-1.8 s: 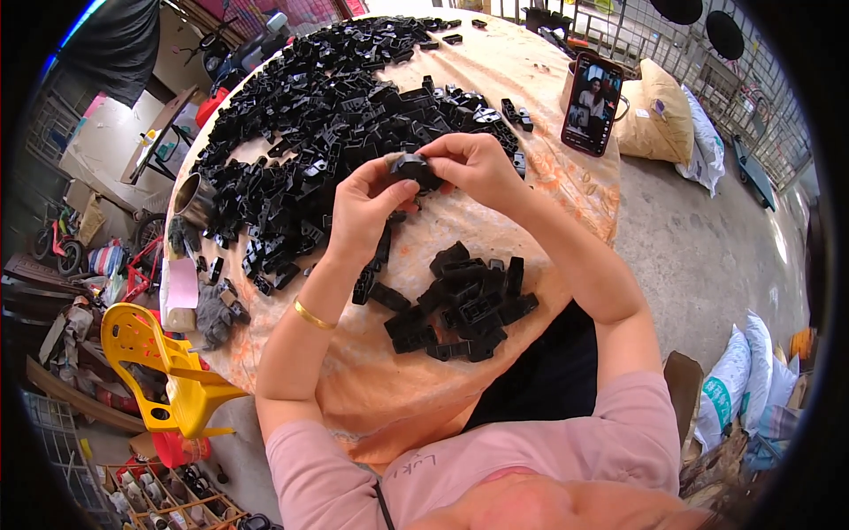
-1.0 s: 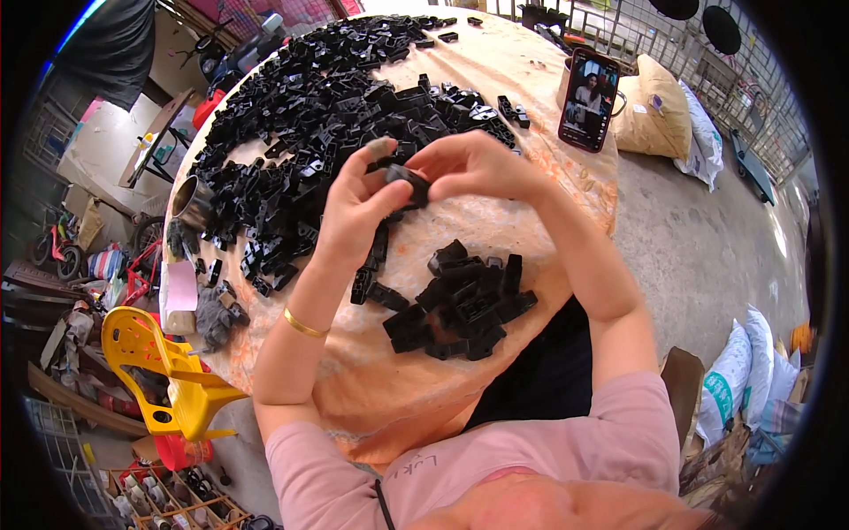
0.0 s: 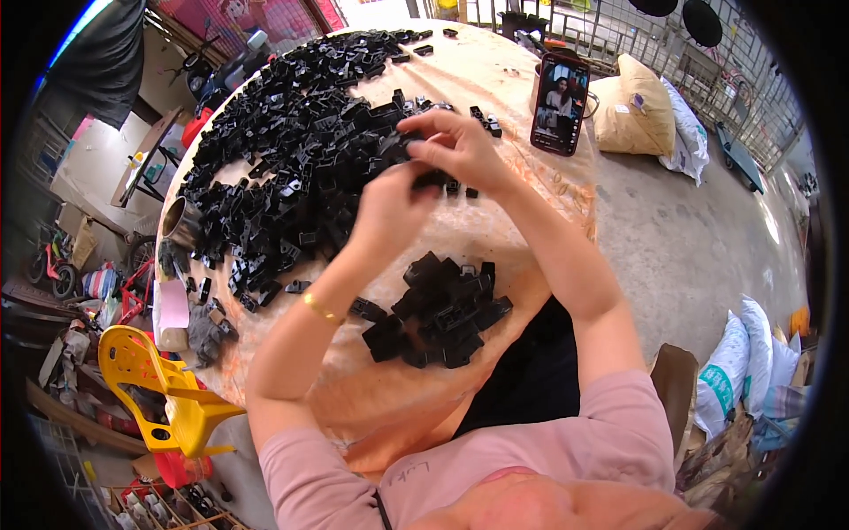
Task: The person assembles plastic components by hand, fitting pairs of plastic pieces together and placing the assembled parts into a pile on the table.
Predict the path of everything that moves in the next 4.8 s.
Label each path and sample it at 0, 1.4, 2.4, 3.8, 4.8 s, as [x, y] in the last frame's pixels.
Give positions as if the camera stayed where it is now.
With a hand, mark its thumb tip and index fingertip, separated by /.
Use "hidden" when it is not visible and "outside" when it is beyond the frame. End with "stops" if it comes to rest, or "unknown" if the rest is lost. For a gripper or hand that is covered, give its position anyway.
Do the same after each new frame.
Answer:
black plastic shell: hidden hidden [395, 168] [368, 207] hidden
black plastic insert: hidden hidden [369, 192] [381, 218] hidden
left hand: [428, 195]/[424, 179] [447, 319]/[459, 266] [368, 205]/[367, 183] [368, 224]/[368, 192] [335, 244]/[342, 221]
right hand: [409, 152]/[398, 132] [404, 150]/[396, 117] [402, 164]/[381, 151] [384, 189]/[369, 168] [384, 204]/[380, 181]

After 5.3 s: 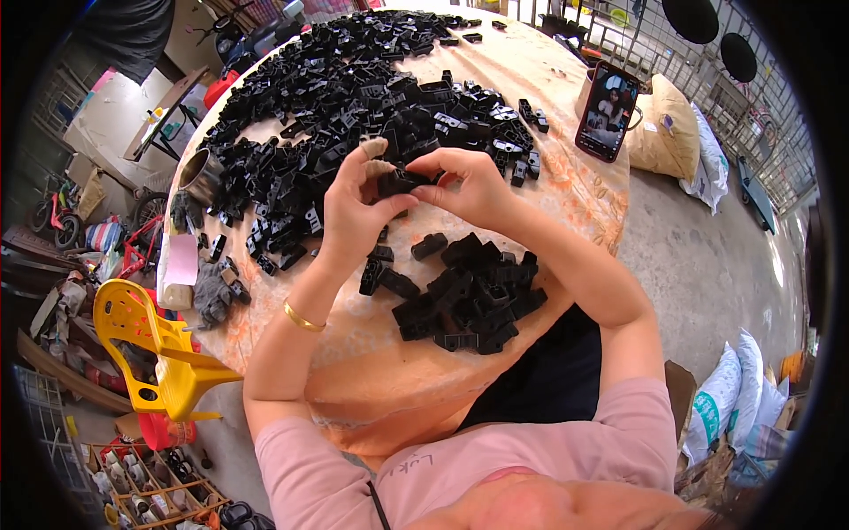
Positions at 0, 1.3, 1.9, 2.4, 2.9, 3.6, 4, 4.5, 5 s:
black plastic shell: [409, 178] [518, 309] stops
black plastic insert: [428, 246] [427, 219] [396, 186] [400, 184] hidden hidden hidden hidden hidden
black plastic shell: hidden [447, 134] [404, 172] [417, 182] hidden hidden hidden hidden hidden
black plastic shell: hidden hidden hidden hidden [463, 129] [418, 159] [407, 171] [413, 187] [428, 249]
left hand: [413, 200]/[387, 144] [421, 232]/[417, 210] [405, 190]/[401, 167] [402, 184]/[394, 154] [420, 232]/[415, 202] [409, 204]/[401, 185] [397, 188]/[384, 153] [391, 180]/[380, 147] [360, 288]/[373, 227]
right hand: [415, 195]/[411, 171] [434, 149]/[436, 127] [421, 192]/[417, 166] [423, 194]/[420, 170] [458, 135]/[449, 116] [425, 179]/[410, 158] [415, 192]/[408, 165] [416, 206]/[415, 173] [443, 248]/[435, 235]

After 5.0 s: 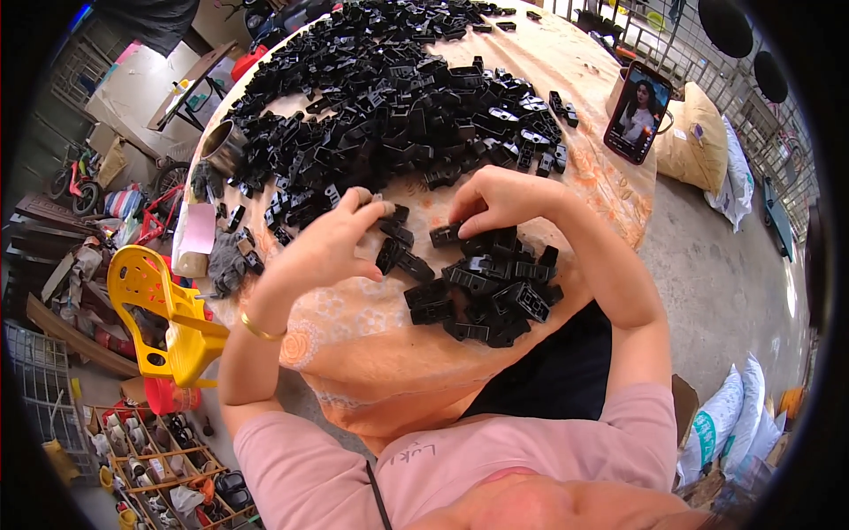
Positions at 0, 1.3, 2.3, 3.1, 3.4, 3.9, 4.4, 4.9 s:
black plastic shell: hidden [451, 189] [437, 183] [426, 191] [428, 180] [440, 231] hidden hidden
black plastic insert: hidden [414, 178] [390, 167] [414, 195] [416, 187] hidden hidden hidden
black plastic insert: hidden [440, 219] [440, 219] [440, 219] [440, 219] [441, 218] [442, 218] [404, 173]
left hand: [376, 267]/[393, 208] [418, 177]/[421, 156] [375, 149]/[385, 132] [409, 162]/[423, 163] [434, 185]/[439, 171] [452, 247]/[468, 214] [428, 222]/[437, 204] [405, 174]/[413, 155]
right hand: [462, 234]/[455, 221] [467, 194]/[458, 180] [447, 196]/[434, 173] [446, 194]/[433, 178] [440, 197]/[431, 175] [456, 156]/[445, 151] [439, 195]/[431, 181] [440, 183]/[419, 160]

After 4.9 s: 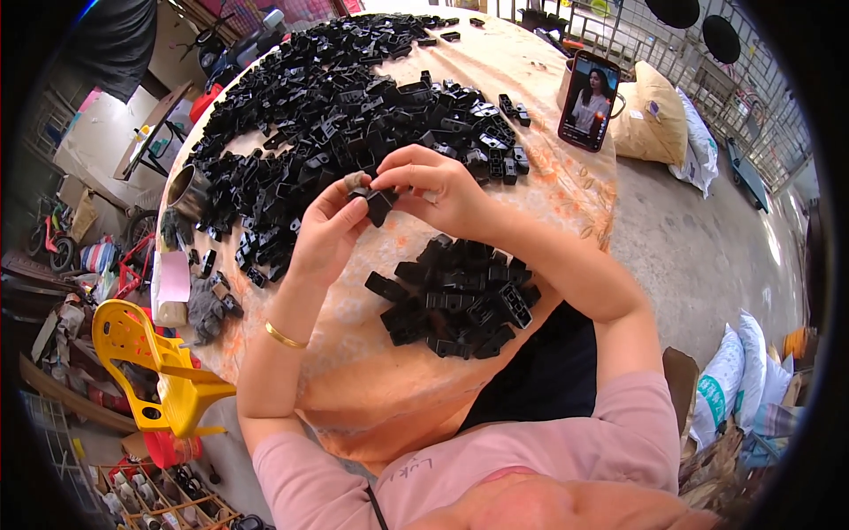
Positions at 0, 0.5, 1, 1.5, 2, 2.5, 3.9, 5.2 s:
black plastic shell: [379, 203] [379, 184] [374, 187] [381, 199] [474, 246] [474, 246] hidden hidden
black plastic insert: [363, 197] [380, 204] [375, 201] [371, 199] hidden hidden hidden hidden
black plastic shell: hidden hidden hidden hidden hidden [448, 112] [387, 203] [379, 205]
left hand: [365, 199]/[370, 179] [372, 198]/[365, 174] [367, 196]/[353, 169] [377, 205]/[360, 168] [408, 227]/[406, 199] [426, 192]/[430, 164] [378, 218]/[354, 189] [395, 223]/[383, 198]
right hand: [400, 203]/[376, 183] [393, 202]/[386, 171] [396, 209]/[383, 174] [392, 222]/[387, 188] [425, 148]/[424, 137] [449, 117]/[450, 96] [405, 212]/[391, 196] [401, 215]/[384, 192]

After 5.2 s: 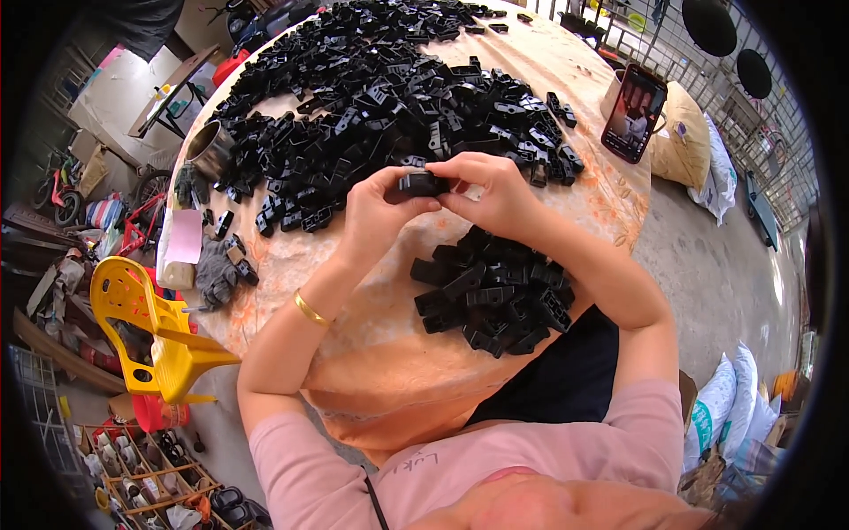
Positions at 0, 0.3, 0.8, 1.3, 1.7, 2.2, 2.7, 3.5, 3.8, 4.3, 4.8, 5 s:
black plastic shell: [422, 183] [427, 176] [513, 243] [513, 243] hidden hidden hidden hidden hidden hidden hidden hidden
black plastic insert: [402, 193] [416, 182] hidden hidden hidden hidden hidden hidden hidden hidden hidden hidden
black plastic shell: hidden hidden hidden hidden [429, 164] [428, 171] [431, 174] [460, 277] [469, 312] stops
black plastic insert: hidden hidden hidden [429, 197] [406, 177] [412, 180] [418, 180] hidden hidden hidden hidden hidden
black plastic shell: hidden hidden hidden hidden hidden hidden hidden [490, 154] [469, 164] [429, 185] [420, 173] [423, 174]
black plastic insert: hidden hidden hidden hidden hidden hidden hidden hidden [393, 191] [410, 193] [422, 186] [421, 186]
left hand: [436, 203]/[425, 176] [429, 189]/[415, 151] [447, 220]/[450, 203] [426, 205]/[429, 183] [423, 183]/[417, 154] [419, 188]/[412, 155] [428, 194]/[418, 156] [480, 282]/[495, 245] [396, 203]/[393, 180] [428, 201]/[419, 179] [413, 187]/[402, 154] [411, 189]/[400, 151]
right hand: [444, 196]/[431, 170] [439, 196]/[429, 155] [451, 161]/[425, 139] [461, 167]/[460, 140] [432, 189]/[442, 163] [431, 197]/[441, 160] [437, 193]/[439, 159] [484, 161]/[486, 138] [476, 171]/[482, 165] [443, 187]/[431, 170] [439, 191]/[427, 155] [439, 195]/[428, 161]

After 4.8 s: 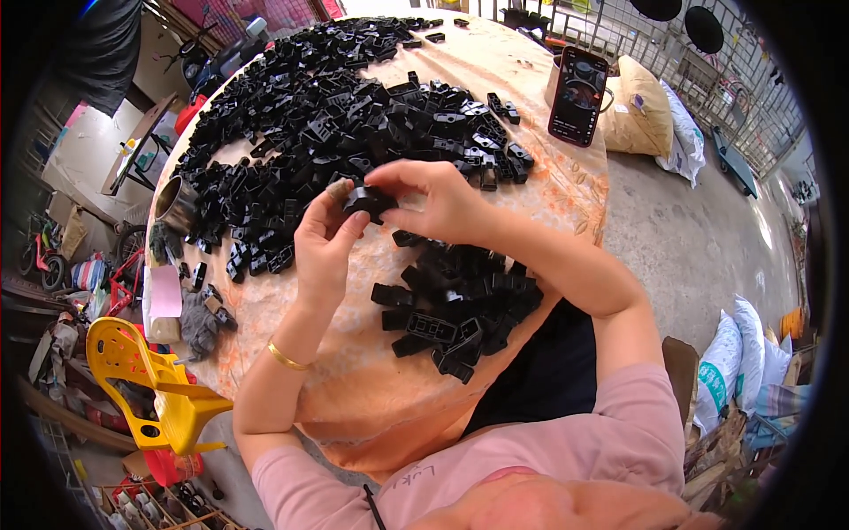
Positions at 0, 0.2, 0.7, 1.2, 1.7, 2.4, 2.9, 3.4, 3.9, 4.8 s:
black plastic shell: hidden hidden hidden hidden hidden [414, 142] [400, 149] [388, 167] [375, 194] hidden
black plastic insert: hidden hidden hidden hidden hidden hidden [408, 200] [375, 189] [375, 202] hidden
left hand: [363, 215]/[349, 184] [362, 217]/[346, 182] [365, 219]/[343, 178] [376, 238]/[363, 184] [375, 217]/[372, 191] [326, 200]/[322, 186] [403, 213]/[407, 195] [390, 198]/[373, 183] [388, 210]/[370, 182] [357, 239]/[345, 219]
right hand: [387, 214]/[370, 182] [388, 218]/[371, 188] [381, 226]/[373, 190] [426, 227]/[418, 216] [403, 193]/[388, 175] [415, 151]/[406, 132] [416, 147]/[402, 135] [403, 169]/[390, 165] [398, 191]/[383, 180] [405, 226]/[387, 217]

